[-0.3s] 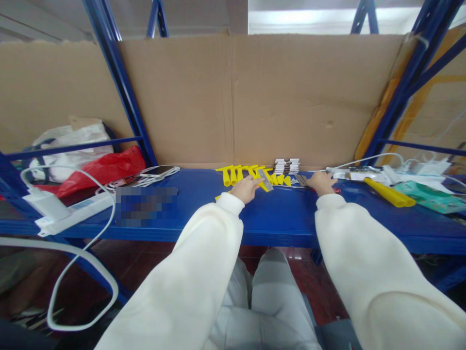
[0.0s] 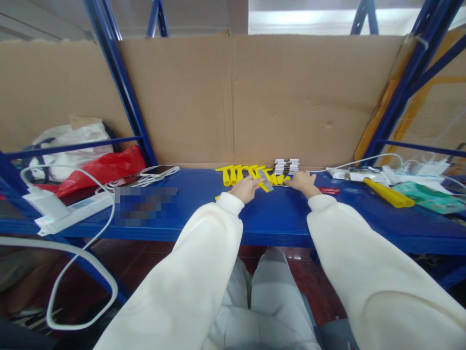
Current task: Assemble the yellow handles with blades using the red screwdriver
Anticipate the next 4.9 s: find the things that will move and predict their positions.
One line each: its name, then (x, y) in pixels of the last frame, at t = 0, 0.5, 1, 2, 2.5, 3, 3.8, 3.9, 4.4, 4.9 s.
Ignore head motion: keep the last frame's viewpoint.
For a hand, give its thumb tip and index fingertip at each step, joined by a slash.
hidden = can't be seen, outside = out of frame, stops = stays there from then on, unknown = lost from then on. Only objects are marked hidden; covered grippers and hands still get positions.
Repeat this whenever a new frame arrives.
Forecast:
yellow plastic blade clamp plate: (286, 180) (286, 179) (287, 176) (286, 169) (277, 174) (281, 166) (266, 180) (266, 181) (266, 183) (267, 185)
right hand: (286, 181)/(294, 177) (286, 182)/(291, 177) (289, 180)/(289, 178) (288, 164)/(290, 167) (279, 177)/(282, 180) (274, 166)/(280, 171) (262, 177)/(274, 181) (262, 177)/(273, 181) (260, 179)/(270, 184) (263, 178)/(272, 177)

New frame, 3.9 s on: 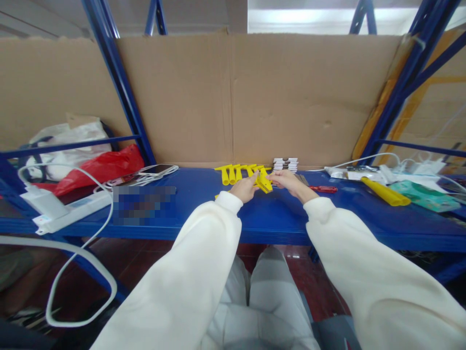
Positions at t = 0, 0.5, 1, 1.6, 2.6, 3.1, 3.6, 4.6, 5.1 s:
yellow plastic blade clamp plate: (264, 180) (265, 182) (266, 184) (269, 187) (268, 188) (266, 186) (266, 187) (267, 188) (267, 191)
left hand: (256, 188)/(259, 171) (257, 189)/(259, 172) (258, 188)/(264, 182) (262, 192)/(268, 187) (261, 191)/(267, 185) (260, 190)/(266, 183) (260, 190)/(265, 184) (260, 191)/(266, 185) (259, 193)/(264, 188)
right hand: (261, 176)/(272, 180) (259, 178)/(269, 183) (262, 177)/(271, 176) (266, 181)/(268, 180) (276, 173)/(277, 171) (301, 180)/(297, 180) (296, 183)/(289, 183) (295, 183)/(293, 183) (286, 178)/(284, 180)

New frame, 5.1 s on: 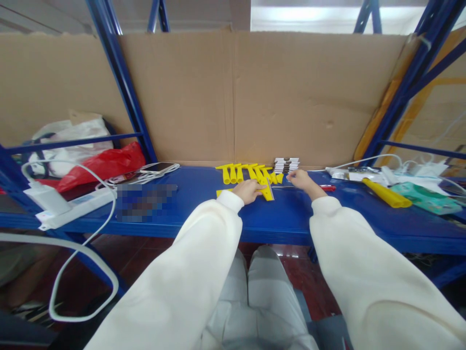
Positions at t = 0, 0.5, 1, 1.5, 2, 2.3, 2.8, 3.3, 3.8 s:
right hand: (287, 178)/(285, 179) (264, 182)/(268, 184) (266, 182)/(265, 184) (268, 183)/(268, 184) (266, 182)/(265, 184) (266, 183)/(264, 184) (267, 178)/(269, 174) (265, 186)/(262, 182) (264, 185)/(261, 183)

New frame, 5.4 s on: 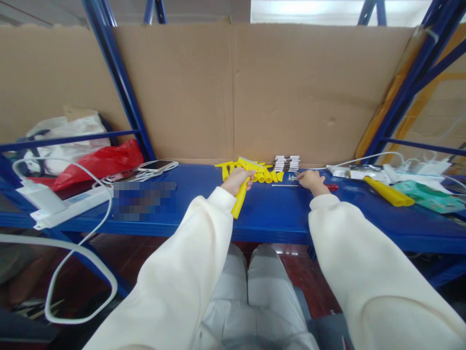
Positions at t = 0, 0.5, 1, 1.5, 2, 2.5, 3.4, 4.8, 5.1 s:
yellow plastic blade clamp plate: (248, 166) (253, 171) stops
left hand: (256, 173)/(253, 171) (258, 178)/(256, 177) stops
right hand: (300, 179)/(295, 179) (298, 180)/(296, 181) (297, 181)/(295, 179) (300, 180)/(296, 181) (295, 180)/(295, 181) (298, 180)/(294, 179) (297, 181)/(294, 179) (290, 176)/(285, 177) (264, 173)/(268, 175)

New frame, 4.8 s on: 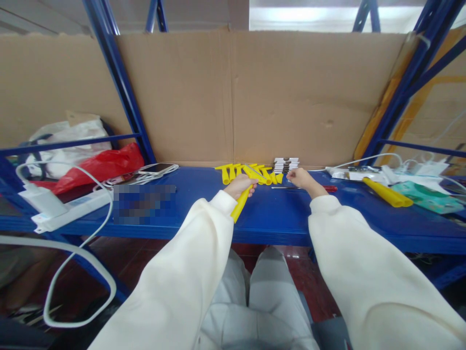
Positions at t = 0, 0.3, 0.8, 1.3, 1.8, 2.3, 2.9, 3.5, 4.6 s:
yellow scraper handle with blade: (246, 191) (246, 191) (242, 181) (241, 181) (240, 180) (244, 181) stops
yellow plastic blade clamp plate: (253, 174) (253, 174) (252, 163) (252, 163) (251, 161) (254, 164) (255, 166) stops
left hand: (259, 182)/(257, 181) (258, 182)/(257, 181) (260, 170)/(251, 173) (261, 170)/(251, 174) (262, 167)/(249, 174) (261, 173)/(253, 177) (257, 175)/(253, 179) stops
right hand: (289, 178)/(284, 179) (263, 175)/(267, 177) (261, 167)/(265, 169) (262, 166)/(263, 167) (264, 165)/(263, 167) (263, 169)/(263, 170) stops

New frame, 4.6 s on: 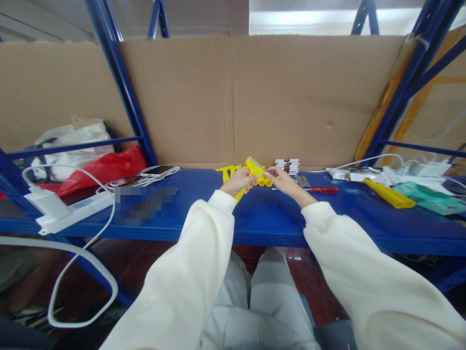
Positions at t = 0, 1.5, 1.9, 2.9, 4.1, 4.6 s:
yellow scraper handle with blade: (246, 185) (236, 181) stops
yellow plastic blade clamp plate: (256, 169) (241, 173) stops
red-handled screwdriver: (315, 191) (312, 191) (297, 189) (290, 187) (289, 185) (289, 190)
left hand: (261, 178)/(254, 181) (242, 181)/(242, 183) (241, 183)/(243, 186) (243, 185)/(244, 184) (244, 184)/(245, 185) (243, 187)/(246, 188)
right hand: (262, 174)/(264, 173) (308, 195)/(310, 194) (294, 194)/(297, 192) (289, 190)/(289, 189) (291, 188)/(287, 187) (288, 192)/(291, 189)

